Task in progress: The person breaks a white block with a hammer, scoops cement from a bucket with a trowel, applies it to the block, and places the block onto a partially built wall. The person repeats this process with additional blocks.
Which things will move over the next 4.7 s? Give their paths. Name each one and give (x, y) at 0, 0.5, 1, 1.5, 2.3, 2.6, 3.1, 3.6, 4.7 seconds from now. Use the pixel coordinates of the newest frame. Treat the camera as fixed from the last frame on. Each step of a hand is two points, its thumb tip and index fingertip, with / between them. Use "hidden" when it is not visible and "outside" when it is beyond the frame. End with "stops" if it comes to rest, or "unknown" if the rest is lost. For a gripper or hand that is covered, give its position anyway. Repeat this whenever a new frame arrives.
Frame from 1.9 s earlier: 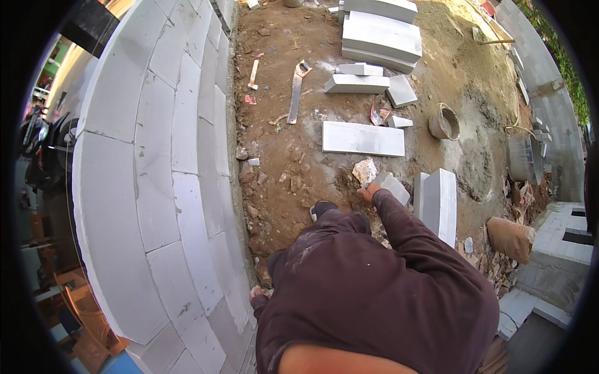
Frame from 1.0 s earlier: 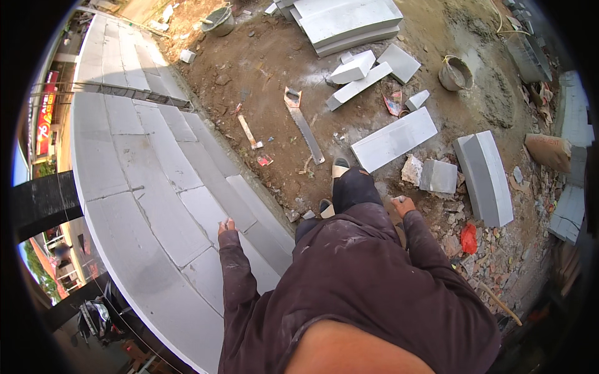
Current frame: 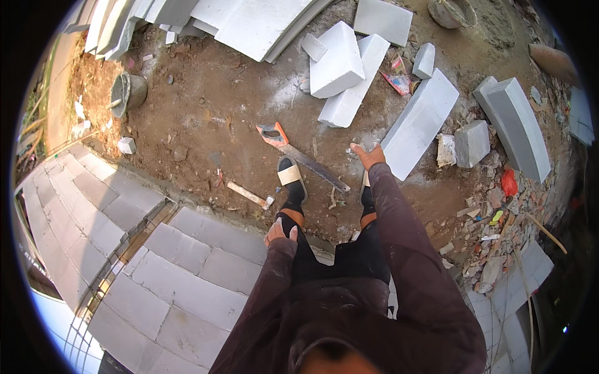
long white block: (356, 86) (359, 96) (413, 128) (415, 130) (415, 130) (415, 130) (415, 130) (415, 130) hidden
left hand: (295, 229)/(279, 220) (295, 237)/(280, 224) (304, 235)/(290, 222) (304, 232)/(286, 219) (247, 180)/(240, 169) (247, 189)/(240, 177) (346, 196)/(335, 191) (454, 186)/(446, 179) (482, 343)/(480, 340)
right hand: (351, 146)/(377, 145) (347, 121)/(367, 123) (432, 170)/(443, 159) (450, 169)/(452, 173) (330, 287)/(331, 287) (358, 291)/(356, 289) (409, 312)/(404, 310) (438, 321)/(433, 317) (475, 370)/(475, 373)

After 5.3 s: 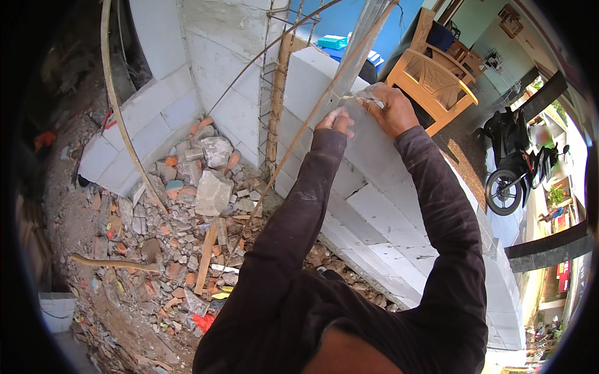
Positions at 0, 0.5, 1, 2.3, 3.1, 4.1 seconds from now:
thin guide string: (354, 97) (366, 98) (366, 99) (345, 89) (356, 48) (331, 34)
left hand: (346, 113)/(344, 109) (358, 104)/(357, 103) (356, 106)/(357, 109) (308, 66)/(302, 73) (322, 29)/(312, 35) (328, 31)/(319, 37)
right hand: (364, 102)/(368, 96) (380, 89)/(390, 90) (375, 102)/(387, 101) (366, 103)/(371, 101) (389, 64)/(394, 57) (333, 30)/(328, 30)

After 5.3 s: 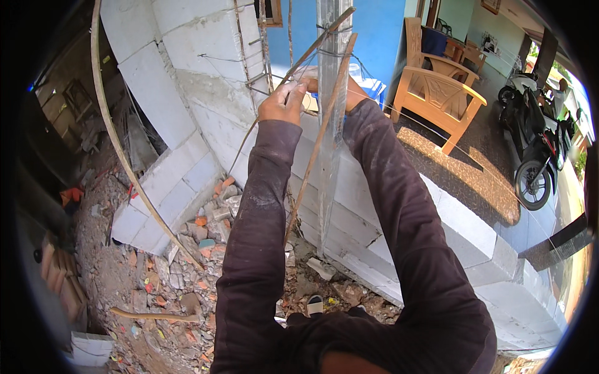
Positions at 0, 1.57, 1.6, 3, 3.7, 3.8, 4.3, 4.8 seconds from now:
thin guide string: (307, 82) (365, 76) (365, 77) (365, 74) (363, 69) (362, 71) (363, 67) (370, 59)
left hand: (304, 86)/(299, 87) (304, 68)/(290, 66) (304, 68)/(290, 66) (301, 68)/(288, 65) (300, 70)/(288, 70) stops
right hand: (305, 83)/(301, 79) (348, 81)/(373, 99) (348, 80)/(372, 98) (366, 83)/(364, 78) (366, 74)/(379, 61) (363, 75)/(374, 62) (362, 80)/(372, 66) (374, 70)/(376, 56)

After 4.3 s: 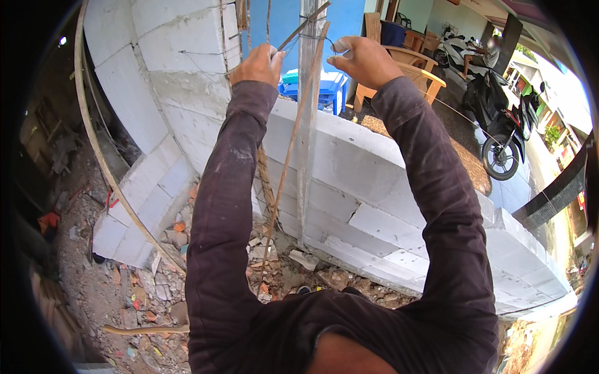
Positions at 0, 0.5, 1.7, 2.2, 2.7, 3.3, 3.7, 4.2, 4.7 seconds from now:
thin guide string: (332, 50) (338, 43) (340, 57) (344, 60) (349, 60) (332, 57) (329, 49) stops
right hand: (332, 61)/(339, 50) (341, 52)/(343, 42) (356, 38)/(360, 34) (329, 133)/(332, 89) (347, 133)/(325, 91) (348, 56)/(338, 58) (328, 53)/(327, 52) (327, 51)/(324, 51) (336, 51)/(333, 52)

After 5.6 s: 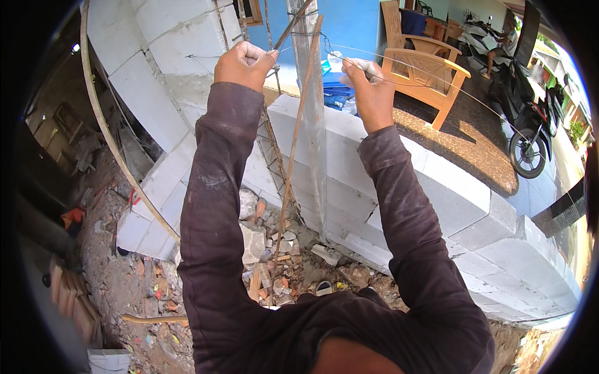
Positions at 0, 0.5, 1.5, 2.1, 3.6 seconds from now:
thin guide string: (337, 47) (331, 44) (325, 43) stops
left hand: (275, 52)/(264, 58) (287, 56)/(283, 65) (310, 62)/(303, 71) stops
right hand: (347, 62)/(343, 66) (285, 91)/(287, 113) (332, 93)/(318, 101) (310, 94)/(307, 87) (298, 102)/(304, 98)

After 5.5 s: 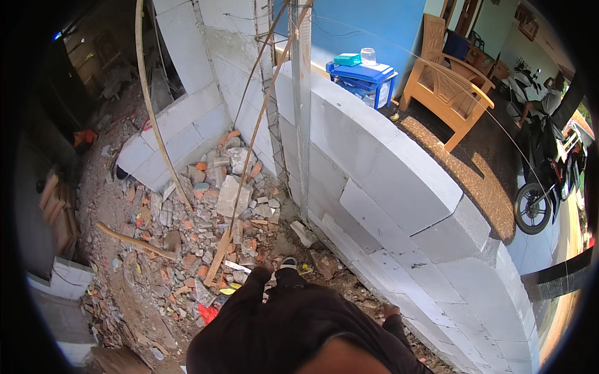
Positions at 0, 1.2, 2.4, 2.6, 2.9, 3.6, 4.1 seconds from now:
left hand: (275, 272)/(269, 271) (337, 253)/(332, 249) (406, 346)/(406, 339) (426, 363)/(427, 356) outside/(454, 372) (429, 369)/(429, 365) (423, 369)/(431, 364)
right hand: (383, 306)/(384, 307) (248, 340)/(249, 342) outside outside outside outside outside

